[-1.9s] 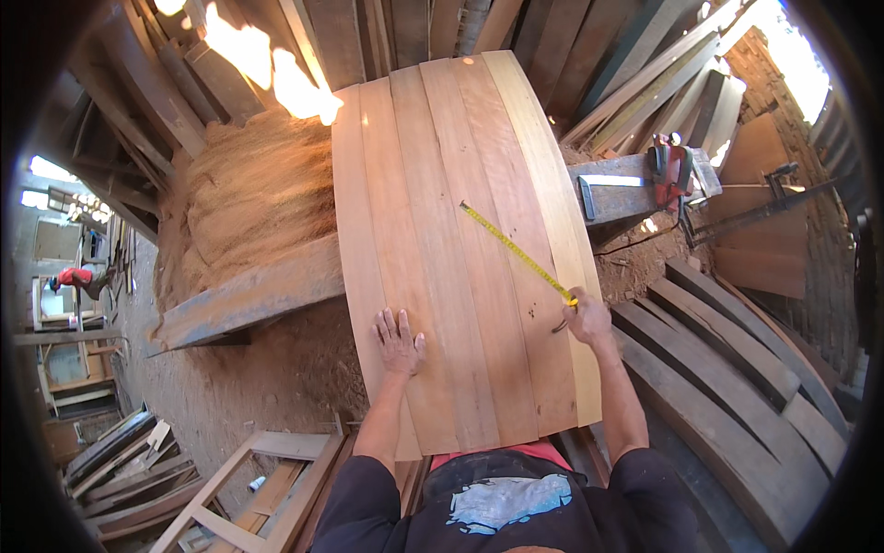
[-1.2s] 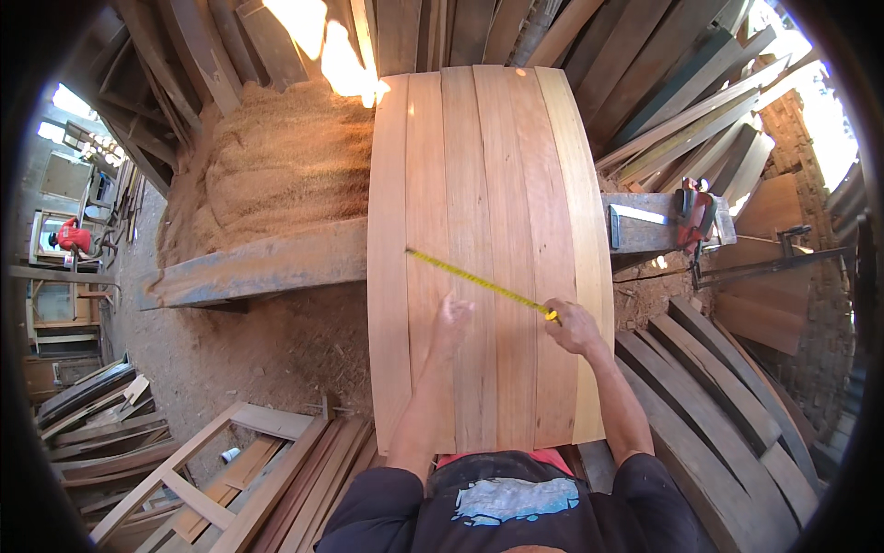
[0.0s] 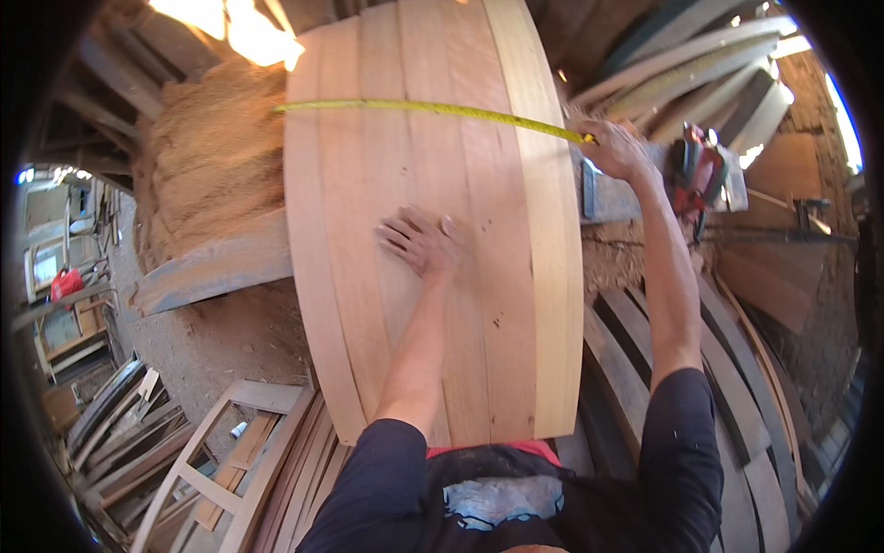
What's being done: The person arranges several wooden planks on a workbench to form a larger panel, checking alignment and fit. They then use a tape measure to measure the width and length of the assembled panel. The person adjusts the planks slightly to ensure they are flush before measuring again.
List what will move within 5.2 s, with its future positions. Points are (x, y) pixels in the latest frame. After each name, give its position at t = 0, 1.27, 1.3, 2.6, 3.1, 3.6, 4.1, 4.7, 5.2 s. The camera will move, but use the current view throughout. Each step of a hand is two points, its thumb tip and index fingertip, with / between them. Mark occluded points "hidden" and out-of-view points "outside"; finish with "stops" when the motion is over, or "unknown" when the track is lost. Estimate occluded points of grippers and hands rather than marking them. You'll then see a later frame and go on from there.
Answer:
yellow tape measure: (591, 138) (590, 311) (591, 309) hidden (569, 335) (552, 351) (537, 343) (544, 339) (543, 334)
smooth pinkish wooden plank: (307, 214) (320, 224) (321, 226) (298, 232) stops
orange-toned wooden plank: (347, 210) (347, 210) (347, 210) (363, 219) (345, 234) stops
greyish-pink wooden plank: (392, 205) (392, 205) (392, 205) (392, 205) (395, 227) (386, 236) (379, 241) (395, 241) (395, 241)
knotty pinkish wooden plank: (496, 199) (496, 199) (496, 199) (496, 199) (496, 199) (496, 199) (496, 199) (457, 303) (460, 299)
pale yellow wooden plank: (550, 199) (557, 204) (558, 201) (552, 232) (551, 234) (536, 262) (527, 277) (521, 302) (524, 294)
left hand: (445, 220)/(400, 210) (370, 423)/(349, 438) (370, 424)/(352, 438) (345, 418)/(353, 401) (403, 422)/(408, 407) (376, 416)/(379, 402) (360, 407)/(360, 392) (426, 415)/(437, 399) (425, 410)/(436, 398)
right hand: (587, 149)/(581, 137) (576, 315)/(583, 306) (577, 315)/(584, 306) (554, 320)/(566, 323) (554, 314)/(557, 319) (534, 326)/(537, 325) (522, 318)/(525, 323) (527, 310)/(533, 313) (530, 305)/(533, 314)

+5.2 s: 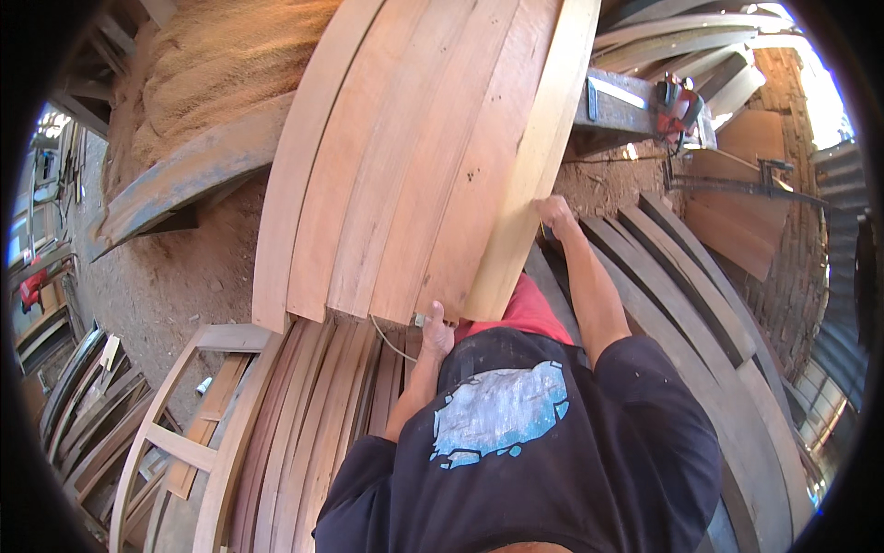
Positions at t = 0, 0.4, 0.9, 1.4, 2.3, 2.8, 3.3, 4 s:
yellow tape measure: (547, 229) (551, 228) (602, 143) (597, 75) (594, 72) (587, 70) (603, 71) (606, 59)
smooth pinkish wooden plank: (300, 127) (300, 127) (300, 127) (300, 127) (300, 127) (300, 127) (317, 122) (328, 126)
knotty pinkish wooden plank: (485, 173) (478, 166) (471, 168) (504, 115) stops
pale yellow wooden plank: (533, 185) (537, 176) (534, 188) (534, 178) (544, 187) (550, 157) (557, 164) (561, 138)
left hand: (437, 302)/(444, 294) (440, 299)/(451, 295) (438, 306)/(443, 295) (436, 321)/(432, 317) (458, 338)/(460, 328) (415, 291)/(403, 312) (313, 136)/(294, 144) (324, 130)/(293, 140)
right hand: (535, 201)/(536, 212) (537, 204)/(540, 212) (587, 121)/(595, 125) (584, 55)/(586, 62) (576, 51)/(576, 56) (567, 51)/(565, 56) (582, 54)/(579, 60) (583, 45)/(584, 44)

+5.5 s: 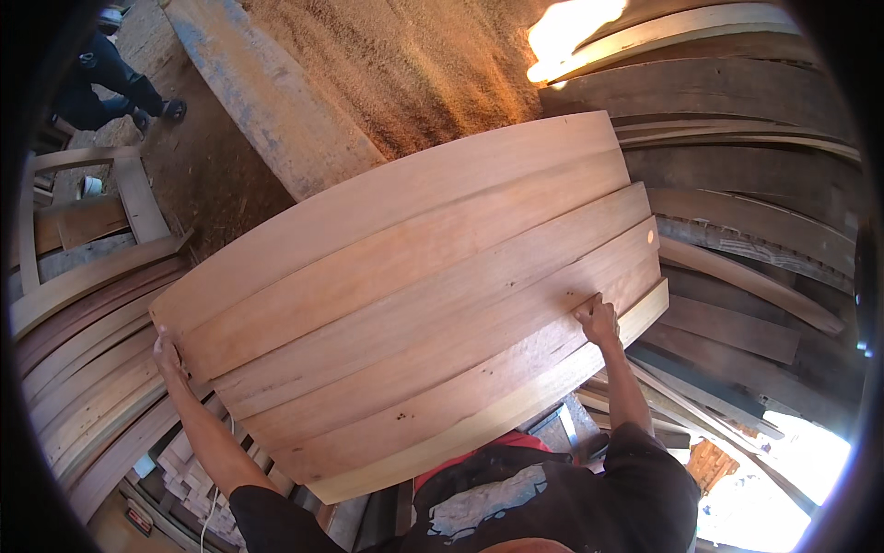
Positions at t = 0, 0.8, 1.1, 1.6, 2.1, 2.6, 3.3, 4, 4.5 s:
yellow tape measure: (588, 317) (511, 156) (534, 181) (559, 172) (554, 173) (538, 240) (535, 244) (509, 328) (514, 360)
smooth pinkish wooden plank: (373, 198) (369, 201) (388, 218) (385, 210) (394, 211) (398, 187) stops
orange-toned wooden plank: (394, 249) (390, 251) (408, 271) (398, 268) (409, 274) (414, 233) stops
greyish-pink wooden plank: (418, 297) (418, 297) (418, 297) (418, 297) (418, 297) (410, 335) (427, 301) (431, 266) (431, 266)
left hand: (163, 326)/(169, 328) (164, 330)/(163, 336) (176, 333)/(173, 339) (187, 320)/(190, 326) (188, 315)/(194, 320) (220, 378)/(211, 372) (226, 353)/(232, 357) (396, 428)/(356, 414) (392, 421)/(365, 391)
right hand: (578, 312)/(598, 291) (485, 142)/(483, 134) (511, 162)/(510, 154) (542, 151)/(538, 141) (541, 155)/(537, 137) (530, 232)/(523, 198) (526, 244)/(526, 213) (507, 341)/(507, 309) (503, 371)/(529, 340)

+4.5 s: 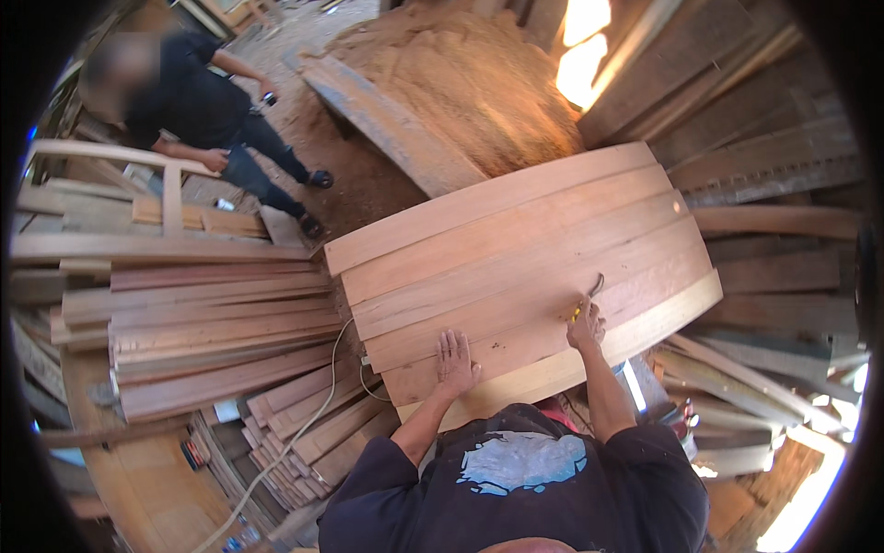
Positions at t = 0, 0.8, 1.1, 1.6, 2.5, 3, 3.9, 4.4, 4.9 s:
yellow tape measure: (577, 315) (571, 315) (557, 338) (642, 399) (698, 294) (701, 348) (661, 336) (607, 301) (608, 307)
left hand: (478, 367)/(460, 335) (484, 370)/(469, 344) (529, 340)/(532, 346) (495, 230)/(492, 232) (579, 306)/(563, 276) (575, 302)/(560, 273) (577, 306)/(563, 274) (532, 324)/(533, 289) (470, 308)/(464, 274)
right hand: (570, 325)/(587, 297) (562, 322)/(581, 297) (544, 338)/(551, 321) (628, 401)/(626, 389) (690, 301)/(691, 292) (692, 350)/(697, 339) (647, 340)/(656, 329) (591, 308)/(612, 290) (546, 326)/(575, 312)

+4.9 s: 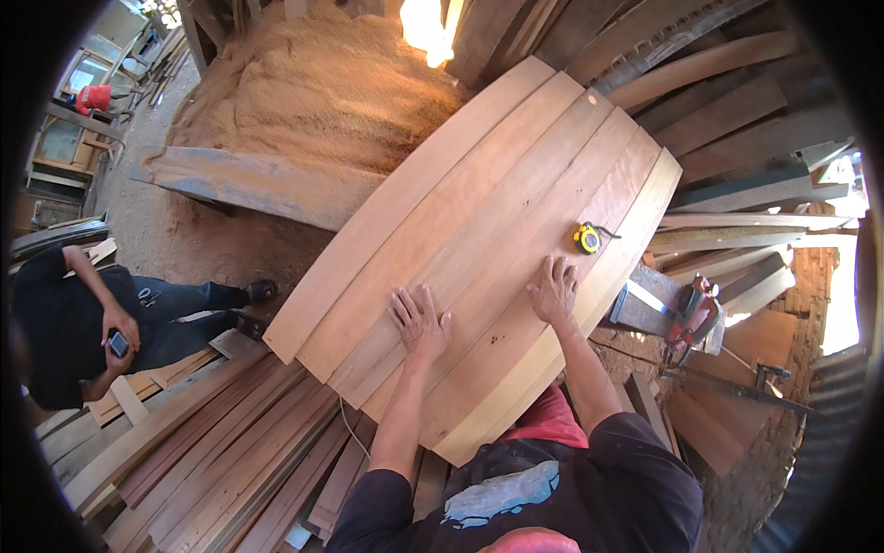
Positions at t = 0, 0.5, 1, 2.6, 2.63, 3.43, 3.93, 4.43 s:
smooth pinkish wooden plank: (391, 196) (391, 196) (391, 196) (395, 193) (395, 192) (411, 201) (408, 196) (409, 191)
pale yellow wooden plank: (555, 333) (555, 333) (555, 333) (578, 317) (575, 319) (584, 328) stops
left hand: (447, 315)/(420, 286) (336, 358)/(300, 373) (342, 379)/(341, 374) (354, 249)/(335, 227) (356, 248)/(339, 227) (365, 251)/(354, 225) stops
right hand: (531, 286)/(551, 257) (530, 288)/(550, 258) (558, 304)/(592, 288) (561, 337)/(594, 335) (562, 337)/(595, 334) (495, 316)/(532, 307) (491, 315)/(530, 307) (487, 316)/(527, 306)

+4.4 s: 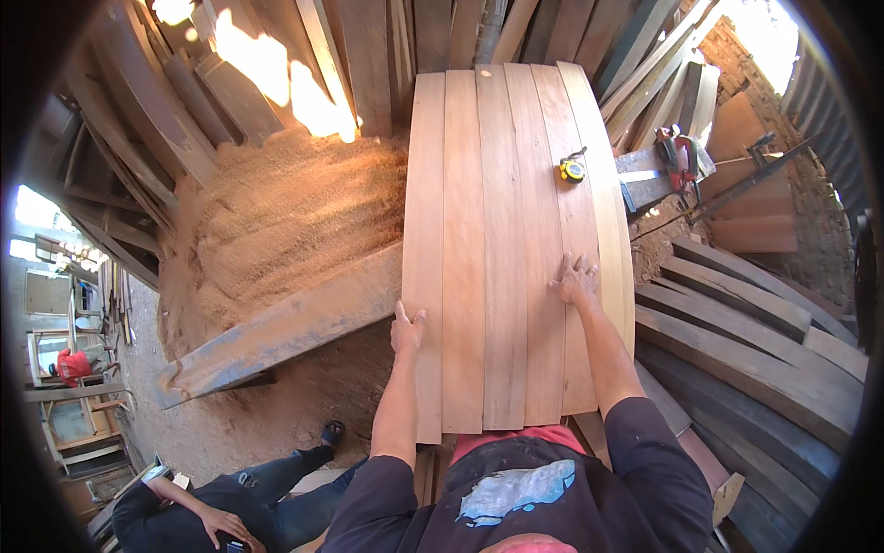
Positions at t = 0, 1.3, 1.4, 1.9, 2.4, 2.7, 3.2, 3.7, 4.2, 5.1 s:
left hand: (423, 314)/(396, 303) (417, 372)/(397, 348) (416, 373)/(399, 348) (420, 373)/(405, 346) (422, 371)/(411, 346) (420, 369)/(406, 358) (419, 374)/(401, 367) (414, 375)/(396, 368) (415, 376)/(400, 373) (411, 379)/(393, 369)
right hand: (553, 284)/(572, 254) (506, 388)/(522, 357) (505, 390)/(521, 359) (506, 390)/(525, 359) (497, 387)/(524, 357) stops

